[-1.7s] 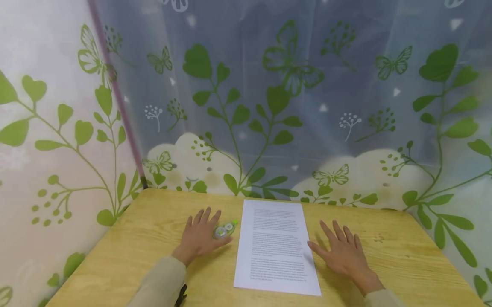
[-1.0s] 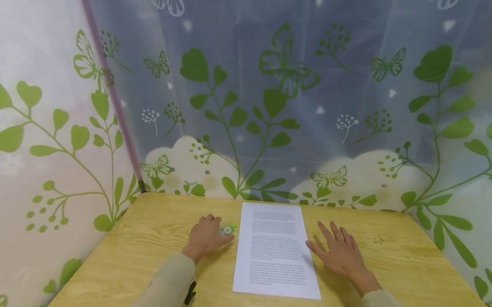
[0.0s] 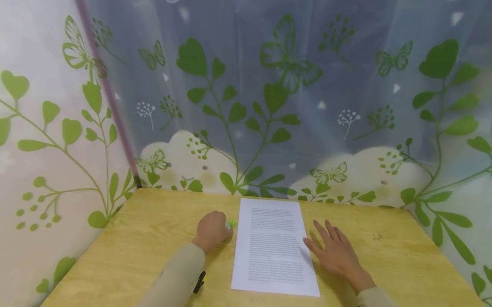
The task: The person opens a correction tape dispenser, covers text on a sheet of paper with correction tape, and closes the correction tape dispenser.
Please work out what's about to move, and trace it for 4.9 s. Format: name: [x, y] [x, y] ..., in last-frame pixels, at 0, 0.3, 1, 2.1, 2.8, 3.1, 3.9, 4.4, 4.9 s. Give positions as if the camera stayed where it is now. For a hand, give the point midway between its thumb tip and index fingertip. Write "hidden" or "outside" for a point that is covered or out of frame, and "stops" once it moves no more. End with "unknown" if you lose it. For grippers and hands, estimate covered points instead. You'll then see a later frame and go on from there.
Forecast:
green correction tape dispenser: [228, 227] [228, 228] [226, 211] [253, 211] [267, 212] [276, 215] [287, 218] stops
left hand: [227, 228] [226, 226] [225, 213] [246, 198] [258, 203] [265, 207] [280, 213] [280, 214] [269, 207]
right hand: [308, 226] [307, 223] [308, 218] [306, 213] [299, 210] [297, 210] [293, 206] [289, 209] [296, 205]

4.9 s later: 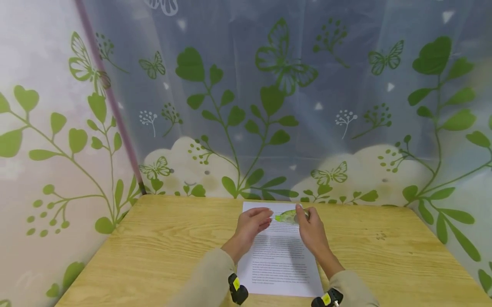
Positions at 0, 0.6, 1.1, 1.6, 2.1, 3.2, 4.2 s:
green correction tape dispenser: [288, 217] [292, 218] [290, 221] [290, 222] [296, 219] [300, 224] [288, 214]
left hand: [271, 208] [281, 218] [279, 226] [284, 229] [268, 221] [250, 229] [250, 231]
right hand: [297, 206] [298, 206] [297, 210] [296, 211] [300, 208] [304, 213] [290, 204]

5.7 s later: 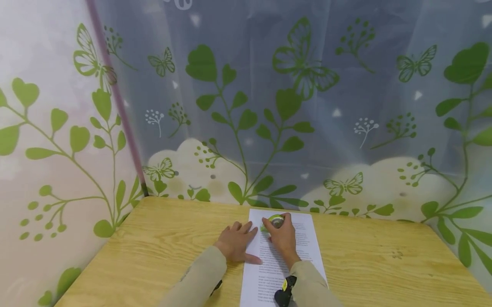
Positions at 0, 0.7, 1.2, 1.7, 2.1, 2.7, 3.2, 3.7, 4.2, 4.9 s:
green correction tape dispenser: [274, 222] [273, 221] [274, 221] [277, 222] [278, 222] [283, 222] [286, 222] [290, 223] [293, 223] [297, 224]
right hand: [270, 214] [269, 215] [270, 215] [272, 215] [273, 216] [277, 216] [281, 216] [284, 215] [286, 216] [290, 217]

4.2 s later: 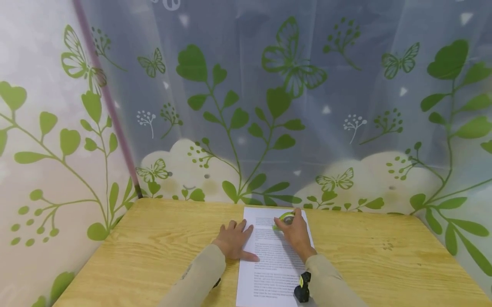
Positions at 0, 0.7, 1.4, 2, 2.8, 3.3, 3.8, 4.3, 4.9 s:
green correction tape dispenser: [287, 220] [290, 220] [294, 220] [297, 221] [303, 221] [305, 221] [307, 222] [310, 221] [313, 221]
right hand: [280, 213] [283, 214] [288, 214] [290, 213] [296, 213] [298, 214] [301, 212] [303, 214] [307, 212]

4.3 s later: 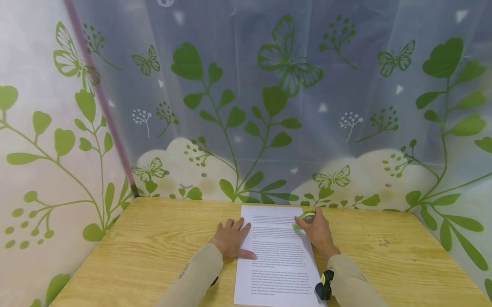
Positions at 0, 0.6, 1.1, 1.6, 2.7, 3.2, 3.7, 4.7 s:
green correction tape dispenser: [307, 219] [310, 219] [311, 219] [322, 217] [268, 219] stops
right hand: [300, 212] [304, 210] [305, 210] [318, 207] [263, 210] stops

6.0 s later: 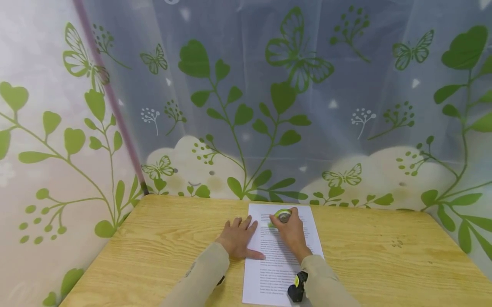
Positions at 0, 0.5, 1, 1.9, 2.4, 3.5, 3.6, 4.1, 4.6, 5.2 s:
green correction tape dispenser: [282, 217] [285, 218] [288, 217] [294, 218] [299, 218] [307, 219] [308, 219] [312, 220] [314, 220] [318, 220]
right hand: [277, 211] [280, 211] [283, 211] [288, 212] [294, 211] [302, 212] [303, 212] [306, 212] [308, 213] [310, 213]

